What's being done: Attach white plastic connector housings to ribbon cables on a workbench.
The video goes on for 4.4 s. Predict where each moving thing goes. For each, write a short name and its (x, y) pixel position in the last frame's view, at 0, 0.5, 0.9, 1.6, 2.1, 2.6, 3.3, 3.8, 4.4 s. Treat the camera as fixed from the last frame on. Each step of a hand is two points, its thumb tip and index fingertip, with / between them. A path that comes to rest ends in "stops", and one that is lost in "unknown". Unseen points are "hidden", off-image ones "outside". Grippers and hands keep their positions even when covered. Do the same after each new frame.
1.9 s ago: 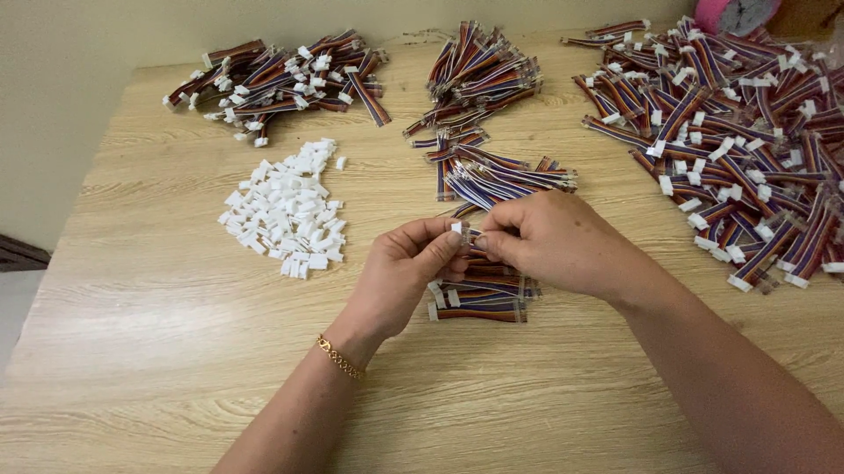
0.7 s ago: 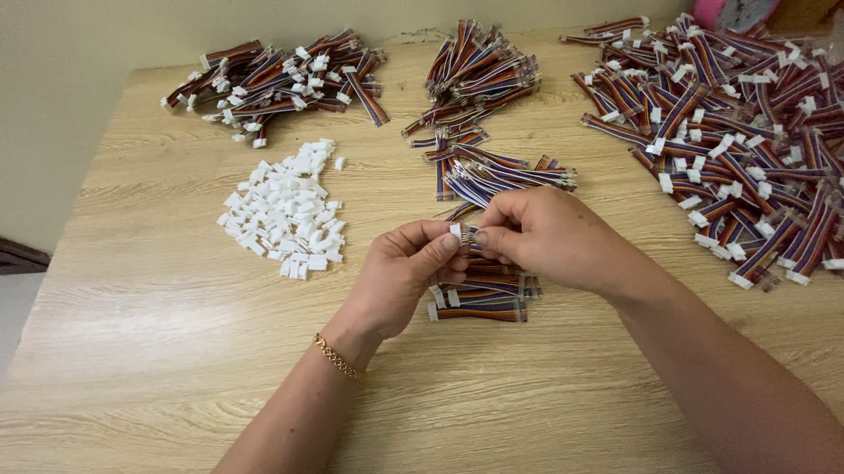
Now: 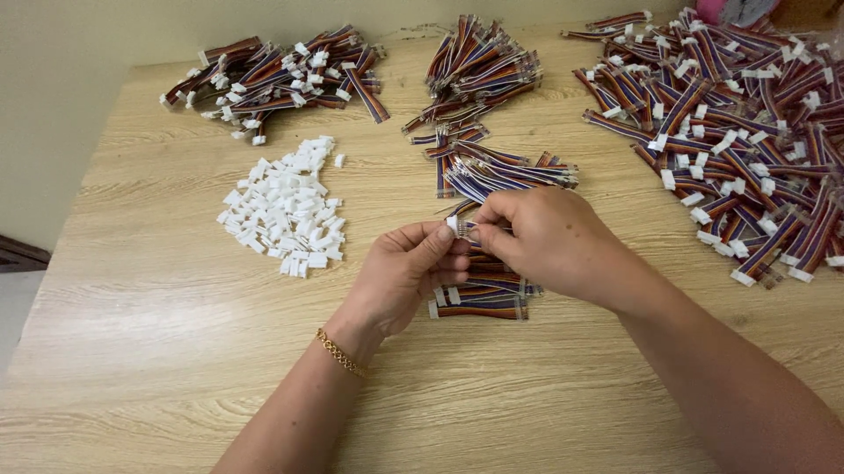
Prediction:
right hand: (487, 234)/(488, 247) (482, 237)/(484, 244) (481, 238)/(481, 246) (480, 236)/(478, 241) (478, 238)/(476, 234) (469, 234)/(474, 233) (477, 234)/(476, 234) (474, 227)/(475, 226) (471, 221)/(472, 225)

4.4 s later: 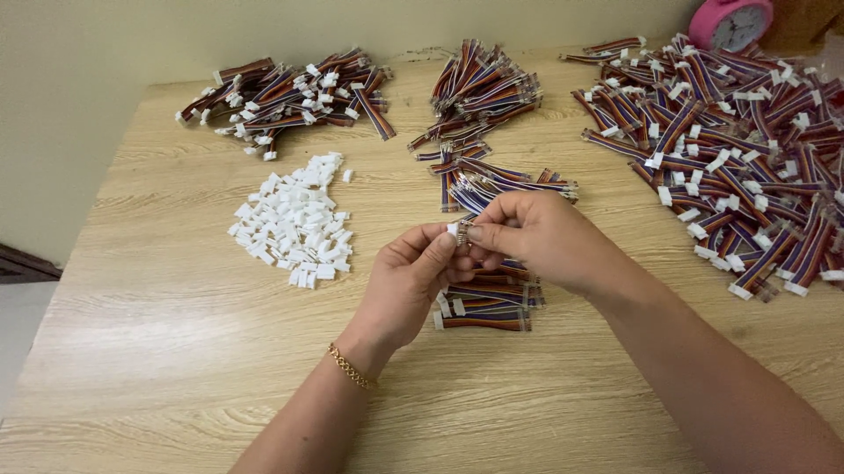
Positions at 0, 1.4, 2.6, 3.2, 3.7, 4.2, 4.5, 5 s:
left hand: (446, 234)/(459, 229) (447, 235)/(456, 229) (452, 240)/(464, 234) (448, 239)/(463, 236) (445, 236)/(458, 236) (455, 242)/(469, 240) stops
right hand: (474, 232)/(475, 237) (472, 234)/(474, 241) (476, 246)/(481, 242) (474, 230)/(476, 238) (484, 236)/(481, 230) (484, 242)/(493, 247) (484, 247)/(498, 251) (485, 243)/(501, 249)

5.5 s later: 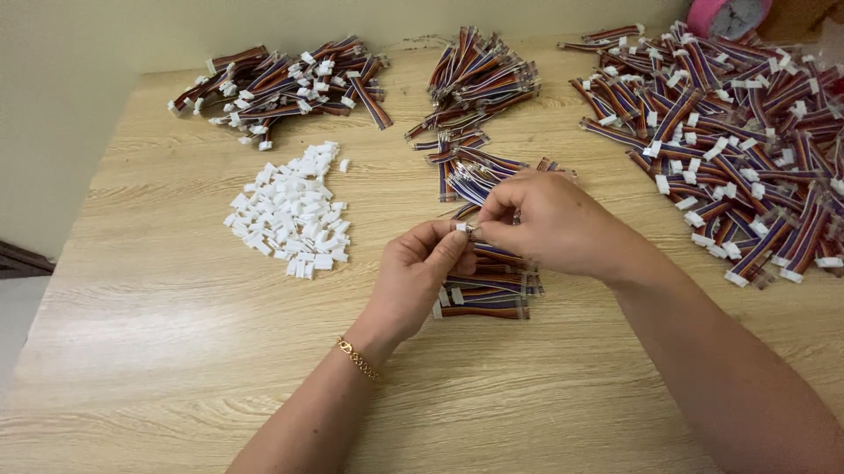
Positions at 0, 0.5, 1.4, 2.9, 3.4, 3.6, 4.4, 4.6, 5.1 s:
white plastic connector housing: (462, 228) (466, 231) (457, 225) (462, 235) (466, 240) (467, 240) (468, 244) (464, 238) (459, 229)
left hand: (456, 235)/(467, 232) (460, 238)/(470, 234) (454, 232)/(465, 230) (456, 239)/(464, 235) (464, 248)/(469, 240) (464, 250)/(470, 245) (467, 253)/(472, 247) (462, 246)/(467, 241) (452, 233)/(461, 226)
right hand: (486, 233)/(494, 239) (486, 241)/(493, 241) (489, 220)/(493, 238) (489, 238)/(486, 250) (488, 248)/(500, 253) (489, 248)/(499, 262) (481, 250)/(490, 259) (485, 247)/(489, 253) (482, 239)/(485, 260)

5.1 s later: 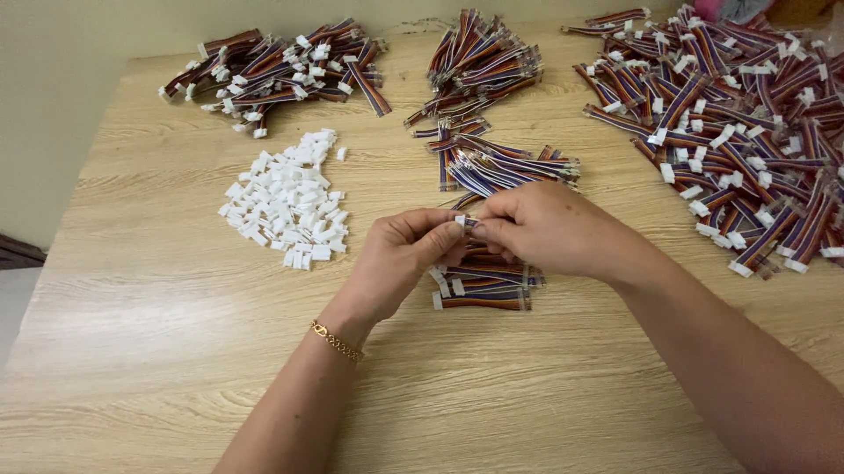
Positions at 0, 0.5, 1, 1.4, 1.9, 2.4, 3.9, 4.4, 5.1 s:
white plastic connector housing: (460, 221) (463, 226) (466, 227) (454, 219) (460, 228) (441, 210) (455, 210) (450, 213) (468, 236)
multicolored ribbon cable: (475, 226) (477, 230) (476, 232) (487, 232) (473, 232) (474, 217) (490, 210) (481, 218) (495, 251)
left hand: (453, 225)/(461, 218) (460, 228)/(467, 222) (464, 232)/(470, 224) (447, 222)/(457, 215) (458, 232)/(463, 230) (434, 206)/(447, 214) (451, 214)/(458, 214) (446, 217)/(455, 214) (470, 279)/(463, 240)
right hand: (483, 231)/(486, 253) (485, 238)/(487, 257) (485, 231)/(500, 250) (486, 225)/(486, 230) (479, 237)/(494, 253) (484, 215)/(479, 215) (463, 212)/(470, 217) (485, 210)/(479, 221) (573, 175)/(567, 165)

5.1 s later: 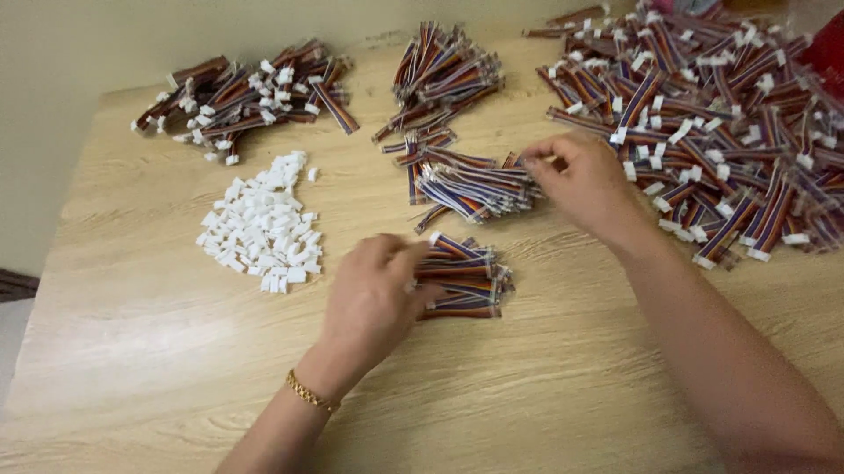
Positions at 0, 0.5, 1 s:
left hand: (441, 280)/(431, 242) (459, 319)/(451, 245) (457, 294)/(453, 277)
right hand: (534, 171)/(529, 161) (523, 182)/(515, 171) (537, 181)/(530, 166)

